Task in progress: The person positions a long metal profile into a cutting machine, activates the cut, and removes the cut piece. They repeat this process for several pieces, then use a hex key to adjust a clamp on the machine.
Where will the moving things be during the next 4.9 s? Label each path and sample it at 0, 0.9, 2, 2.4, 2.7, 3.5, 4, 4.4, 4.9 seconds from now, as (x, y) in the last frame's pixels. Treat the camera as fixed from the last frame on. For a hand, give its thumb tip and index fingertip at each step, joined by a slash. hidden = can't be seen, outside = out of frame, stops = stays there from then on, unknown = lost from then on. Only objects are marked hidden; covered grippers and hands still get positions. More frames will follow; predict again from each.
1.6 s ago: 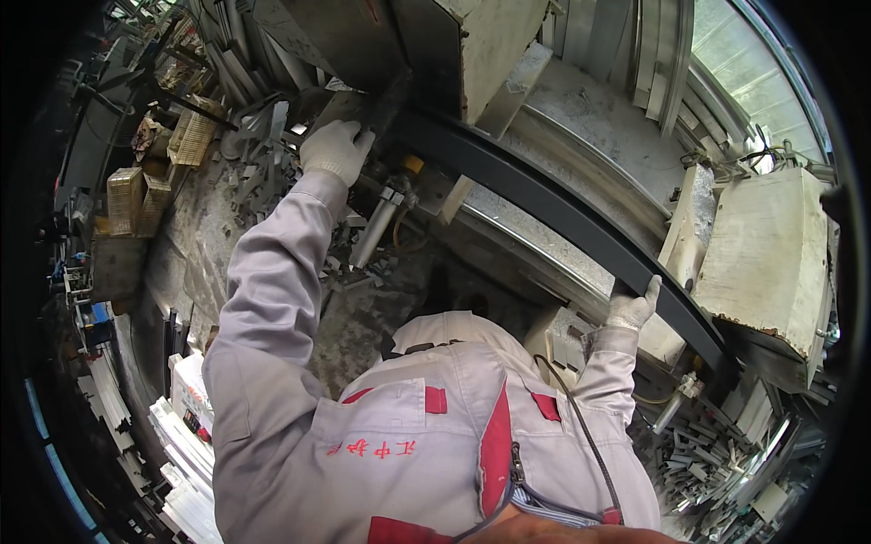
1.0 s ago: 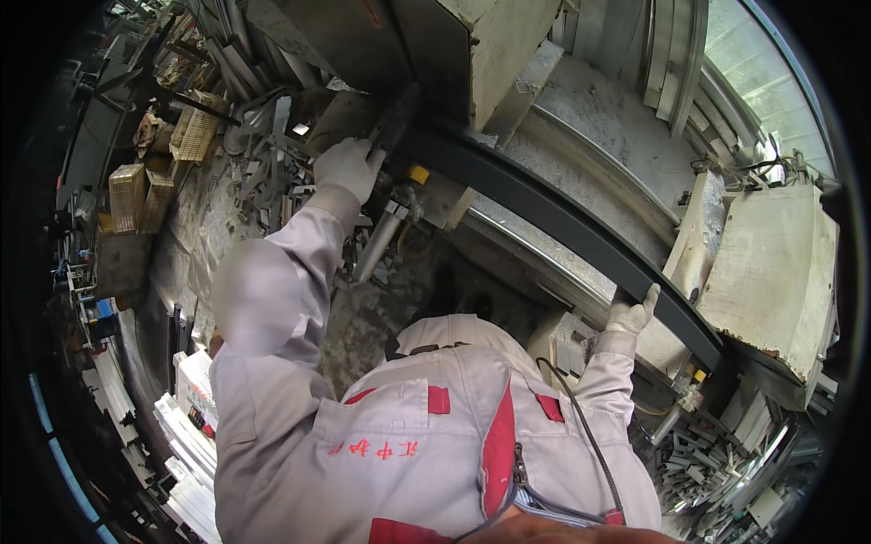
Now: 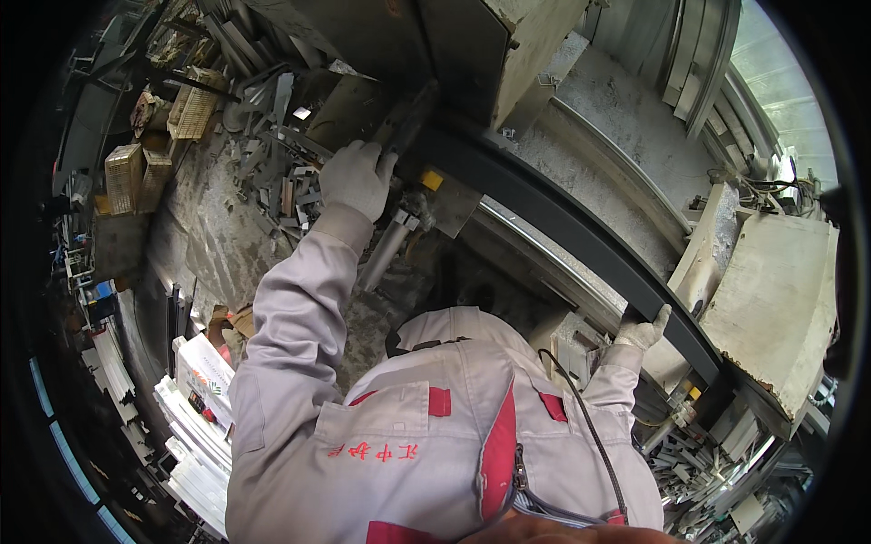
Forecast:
right hand: (668, 307)/(662, 294) (661, 318)/(653, 300) (645, 311)/(658, 267) stops

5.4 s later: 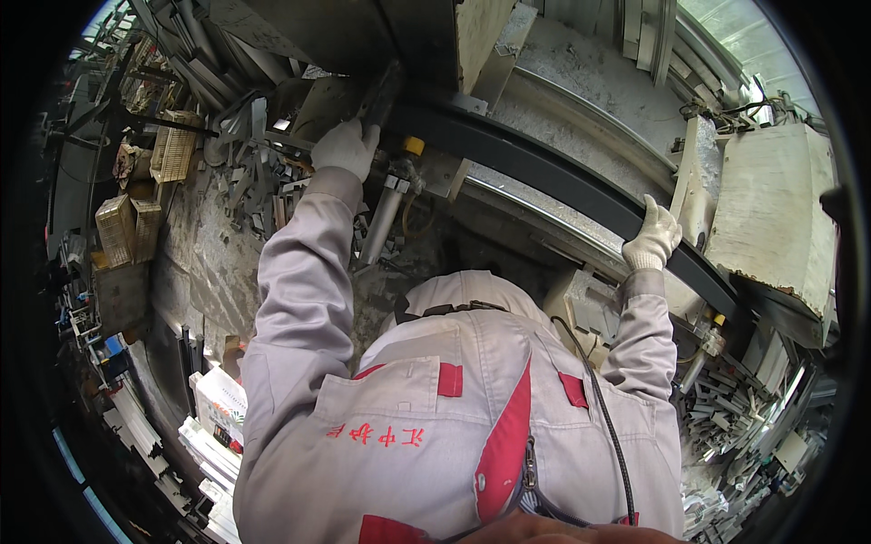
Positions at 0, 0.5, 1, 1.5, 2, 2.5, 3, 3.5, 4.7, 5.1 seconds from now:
long black metal profile: (566, 178) (567, 181) (571, 181) (569, 185) (576, 194) (575, 197) (596, 205) (601, 208) (557, 189) (555, 190)
left hand: (375, 124)/(361, 133) (374, 124)/(358, 133) (373, 123)/(359, 132) (370, 125)/(352, 135) (351, 121)/(334, 117) (345, 119)/(321, 117) (345, 141)/(330, 136) (344, 168)/(331, 168) (366, 136)/(348, 143) (367, 136)/(350, 140)
right hand: (637, 243)/(647, 197) (630, 239)/(639, 193) (634, 238)/(638, 195) (634, 236)/(635, 197) (618, 224)/(625, 187) (618, 226)/(627, 184) (666, 268)/(681, 222) (671, 266)/(679, 230) (685, 272)/(689, 237) (686, 273)/(690, 240)

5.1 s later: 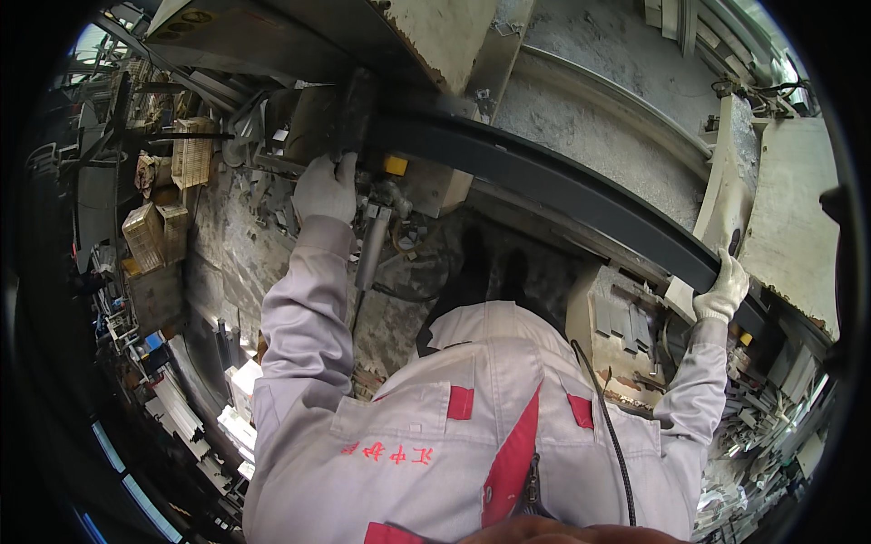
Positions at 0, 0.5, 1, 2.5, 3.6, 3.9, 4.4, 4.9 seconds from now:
long black metal profile: (569, 190) (572, 195) (563, 196) (639, 238) (625, 195) stops
teal and red tape measure: hidden hidden hidden hidden hidden (388, 384) (369, 396) (349, 396)
left hand: (351, 153)/(337, 156) (350, 154)/(334, 159) (349, 160)/(336, 162) (321, 150)/(299, 154) (443, 363)/(447, 337) (398, 392)/(392, 360) (357, 382)/(362, 362) (327, 382)/(342, 369)
right hand: (715, 284)/(721, 248) (713, 285)/(721, 249) (705, 284)/(721, 252) (692, 286)/(707, 242) (613, 334)/(647, 308) (512, 371)/(520, 339) (487, 346)/(477, 314) (453, 324)/(437, 305)

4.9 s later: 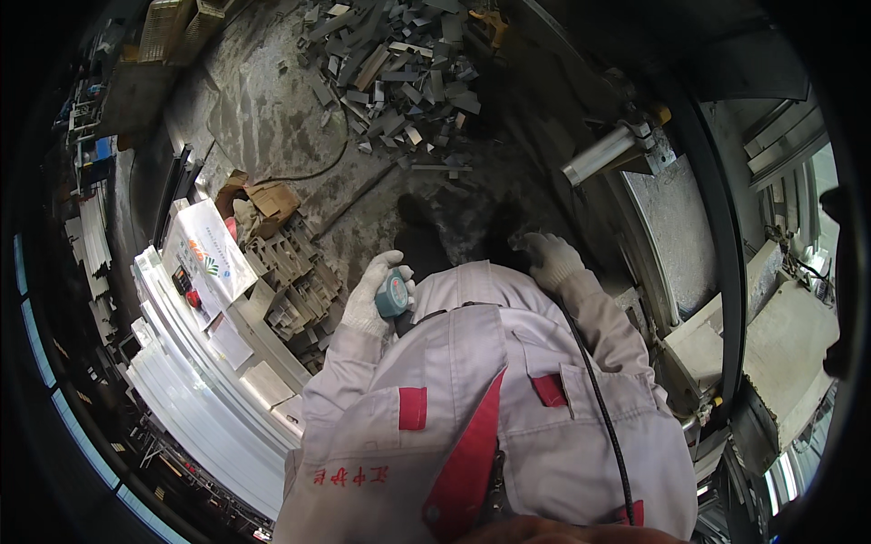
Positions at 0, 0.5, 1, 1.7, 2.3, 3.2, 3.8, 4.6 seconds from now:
teal and red tape measure: (393, 294) (324, 227) hidden hidden hidden (410, 118) (396, 143) (384, 167)
wide aluminum tube offcut: hidden (387, 123) (387, 123) (396, 128) (400, 121) (501, 146) (690, 103) (496, 145)
left hand: (376, 263)/(395, 255) (319, 204)/(331, 197) (334, 218)/(339, 219) (343, 246)/(341, 239) (349, 233)/(348, 233) (427, 149)/(444, 95) (398, 150)/(399, 138) (396, 176)/(400, 155)
right hand: (536, 265)/(527, 238) (487, 254)/(493, 229) (439, 231)/(445, 213) (414, 127)/(410, 119) (408, 113)/(406, 122) (511, 174)/(526, 119) (711, 123)/(716, 100) (463, 137)/(459, 97)

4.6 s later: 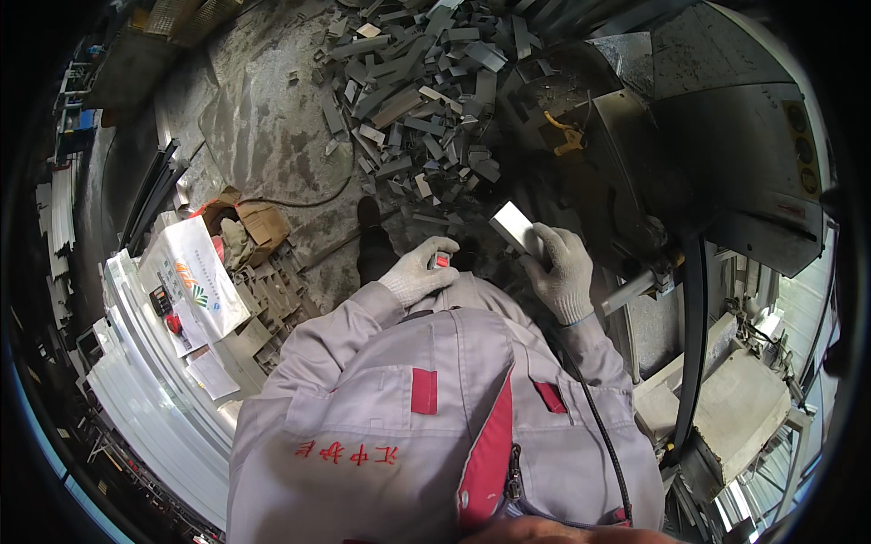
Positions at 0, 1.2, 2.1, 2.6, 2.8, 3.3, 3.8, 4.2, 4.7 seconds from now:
teal and red tape measure: (441, 261) (303, 280) (290, 286) (256, 216) hidden hidden hidden hidden hidden
wide aluminum tube offcut: (519, 230) (487, 56) stops
short shiny aluminum offcut: hidden hidden hidden hidden hidden hidden (373, 179) (361, 187) (311, 165)
left hand: (455, 276)/(455, 250) (306, 252)/(309, 256) (295, 266)/(299, 265) (264, 191)/(267, 193) (266, 179)/(266, 181) (239, 199)/(244, 191) (247, 199)/(249, 191) (263, 193)/(263, 192) (304, 174)/(305, 185)
right hand: (529, 259)/(538, 226) (454, 254)/(462, 238) (480, 288)/(486, 280) (427, 275)/(441, 270) (364, 220)/(378, 213) (350, 170)/(373, 172) (374, 172)/(376, 174) (356, 189)/(369, 186) (306, 171)/(316, 168)

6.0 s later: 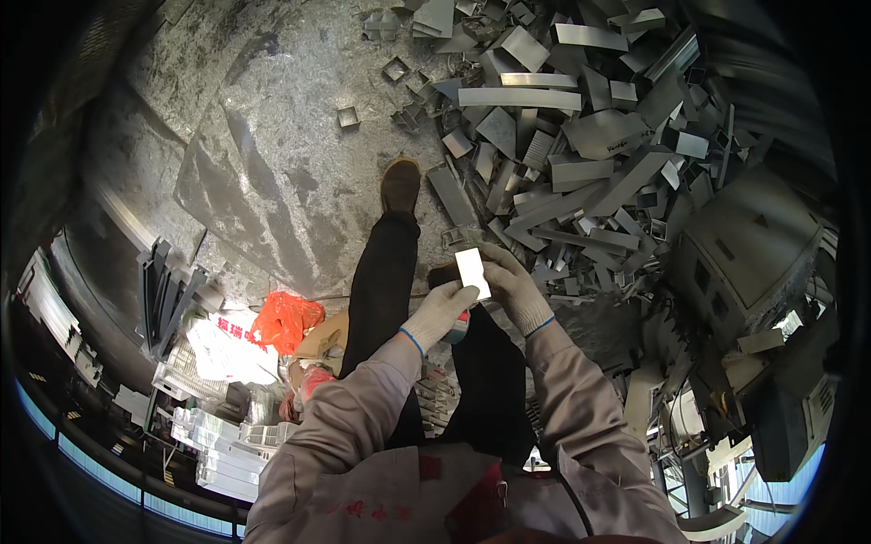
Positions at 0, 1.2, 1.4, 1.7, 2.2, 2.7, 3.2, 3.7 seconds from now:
teal and red tape measure: (457, 326) (443, 370) (451, 383) (455, 334) (475, 270) (470, 264) (438, 327) (536, 441)
short shiny aluminum offcut: (472, 273) (478, 345) (488, 351) (476, 282) (486, 213) (479, 208) (468, 283) (577, 412)
narrow aluminum tube offcut: (539, 80) (539, 80) (539, 80) (539, 80) (539, 80) (584, 35) (456, 327) (510, 387)
left hand: (474, 289)/(479, 295) (475, 357)/(463, 362) (483, 368)/(469, 373) (480, 300)/(469, 309) (491, 229)/(482, 249) (485, 225)/(479, 241) (463, 290)/(459, 308) (564, 433)/(553, 419)
right hand: (486, 268)/(481, 252) (495, 335)/(488, 316) (521, 338)/(512, 317) (582, 292)/(586, 276) (600, 81)/(623, 51) (599, 26)/(605, 23) (487, 372)/(500, 322) (523, 431)/(539, 397)

